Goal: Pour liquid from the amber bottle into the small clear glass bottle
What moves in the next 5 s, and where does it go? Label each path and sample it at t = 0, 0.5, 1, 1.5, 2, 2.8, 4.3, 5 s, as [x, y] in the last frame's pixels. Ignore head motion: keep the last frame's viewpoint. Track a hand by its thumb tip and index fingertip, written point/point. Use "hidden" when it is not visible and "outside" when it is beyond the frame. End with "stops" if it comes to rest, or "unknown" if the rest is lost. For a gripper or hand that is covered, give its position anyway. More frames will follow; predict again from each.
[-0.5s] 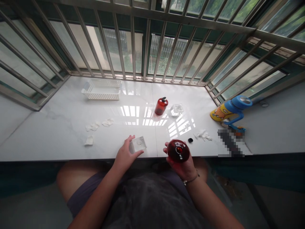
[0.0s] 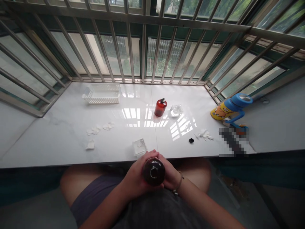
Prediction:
amber bottle with white label: [154, 172] [145, 169] [145, 166] [146, 168] [148, 169] [148, 170] [149, 171] [147, 172]
black bottle cap: [191, 141] [191, 141] [173, 147] [157, 163] [157, 165] [157, 163] [157, 166] [157, 166]
left hand: [160, 189]/[155, 153] [150, 179]/[145, 158] [149, 175]/[144, 156] [147, 175]/[146, 159] [149, 176]/[148, 161] [147, 176]/[148, 162] [146, 177]/[148, 162] [142, 177]/[145, 160]
right hand: [154, 151]/[144, 157] [188, 139]/[191, 136] [172, 149]/[170, 144] [157, 170]/[155, 156] [156, 171]/[156, 162] [159, 172]/[155, 158] [160, 175]/[156, 165] [156, 177]/[158, 173]

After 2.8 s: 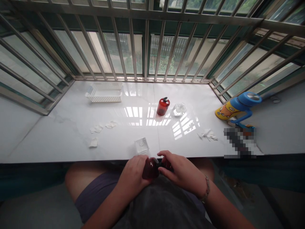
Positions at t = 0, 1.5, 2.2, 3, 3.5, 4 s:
amber bottle with white label: [151, 169] [151, 170] [149, 171] [122, 118] [126, 121] [126, 122]
black bottle cap: [159, 163] [159, 165] [159, 166] [120, 114] [124, 117] [125, 117]
white pump dispenser top: [206, 134] [206, 134] [206, 134] [206, 134] [205, 132] [163, 139]
left hand: [150, 174]/[150, 161] [149, 176]/[150, 161] [144, 175]/[147, 159] [132, 122]/[121, 114] [134, 125]/[124, 116] [134, 143]/[126, 133]
right hand: [161, 171]/[157, 157] [162, 174]/[158, 164] [158, 176]/[160, 172] [208, 136]/[204, 131] [206, 133]/[202, 130] [161, 144]/[161, 139]

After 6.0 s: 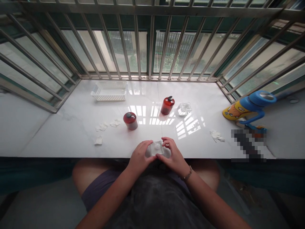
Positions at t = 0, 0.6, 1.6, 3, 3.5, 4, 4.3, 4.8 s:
amber bottle with white label: [131, 121] [131, 121] [131, 121] [131, 121] [131, 121] [128, 122] [144, 119] [171, 118]
small square clear glass bottle: [154, 149] [155, 149] [155, 150] [193, 126] [193, 123] stops
black bottle cap: [129, 115] [129, 115] [129, 115] [129, 115] [129, 115] [141, 114] [147, 113] [175, 112]
white pump dispenser top: [158, 147] [158, 147] [157, 146] [196, 121] stops
left hand: [154, 154]/[153, 143] [154, 155]/[153, 142] [156, 155]/[153, 142] [100, 172]/[94, 165] unknown
right hand: [158, 155]/[162, 146] [157, 156]/[164, 149] [157, 149]/[161, 147] [194, 121]/[201, 124] [179, 121]/[182, 118] [129, 120]/[124, 118] [149, 114]/[143, 114] [173, 113]/[171, 111]

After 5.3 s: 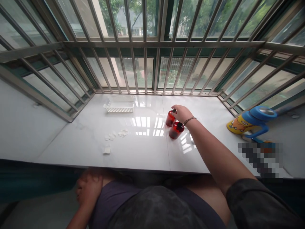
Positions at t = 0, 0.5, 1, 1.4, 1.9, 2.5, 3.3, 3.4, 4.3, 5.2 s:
amber bottle with white label: [176, 130] [176, 130] [176, 130] [176, 130] [176, 130] [176, 130] [175, 123] [173, 119] stops
amber bottle with white label: [171, 118] [160, 124] [145, 141] stops
small square clear glass bottle: [197, 135] [197, 135] [197, 135] [197, 135] [197, 135] [197, 135] hidden hidden [196, 132] [191, 121]
small square clear glass bottle: [189, 122] [189, 122] [189, 122] [189, 122] [192, 120] [168, 149] stops
black bottle cap: [180, 126] [180, 126] [180, 126] [180, 126] [180, 126] [180, 126] [180, 118] [178, 114] stops
white pump dispenser top: [200, 132] [200, 132] [200, 132] [200, 132] [200, 132] [200, 132] hidden hidden [199, 128] [193, 119]
left hand: [100, 172]/[88, 173] [100, 173]/[88, 173] [100, 172]/[88, 173] [100, 172]/[89, 175] [100, 172]/[88, 174] [101, 172]/[89, 174] [100, 170]/[88, 173] [100, 169]/[87, 172] [96, 164]/[85, 171] [122, 176]/[119, 178]
right hand: [173, 113]/[172, 108] [161, 120]/[157, 112] [144, 140]/[141, 132] [187, 114]/[186, 112] [197, 117]/[197, 114] [172, 145]/[168, 142] [177, 118]/[179, 118] [176, 115]/[177, 115] [196, 126]/[199, 127] [168, 148]/[166, 141]

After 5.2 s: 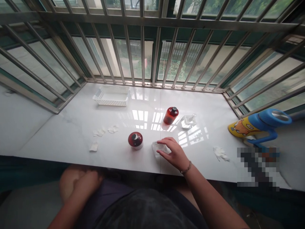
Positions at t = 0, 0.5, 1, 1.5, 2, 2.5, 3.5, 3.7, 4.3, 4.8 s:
small square clear glass bottle: [160, 149] [160, 154] [159, 156] stops
white pump dispenser top: [161, 146] [163, 153] [161, 153] [161, 154] [161, 154] [162, 153] [169, 154] [170, 155] [171, 155] [189, 148]
left hand: [109, 174]/[106, 175] [158, 162]/[158, 146] [161, 163]/[160, 146] [161, 164]/[159, 149] [162, 163]/[159, 153] [162, 163]/[159, 150] stops
right hand: [159, 150]/[157, 143] [155, 155]/[160, 146] [161, 156]/[164, 145] [174, 152]/[175, 147] [171, 157]/[168, 150] [170, 159]/[167, 150] [169, 156]/[174, 148] [169, 157]/[172, 150] [169, 157]/[172, 149] [188, 148]/[194, 141]

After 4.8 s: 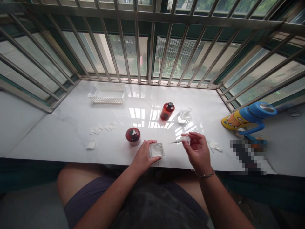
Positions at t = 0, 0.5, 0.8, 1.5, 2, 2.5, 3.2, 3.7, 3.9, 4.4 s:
amber bottle with white label: [133, 136] [133, 136] [133, 136] [133, 136] [135, 143] [151, 183] [155, 184] stops
white pump dispenser top: [184, 140] [221, 148] [220, 149] stops
left hand: [159, 158]/[155, 143] [159, 158]/[156, 143] [160, 161]/[157, 144] [139, 139]/[128, 127] [138, 144]/[129, 132] [157, 179]/[154, 151] [160, 183]/[159, 155] [161, 184]/[159, 155] [161, 185]/[160, 157] [162, 188]/[163, 158]
right hand: [184, 141]/[190, 134] [222, 147]/[229, 146] [217, 150]/[222, 147] [208, 145]/[210, 140] [191, 148]/[191, 142] [166, 165]/[163, 160] [166, 159]/[163, 157] [166, 162]/[162, 160] [165, 162]/[163, 159] [164, 165]/[162, 160]

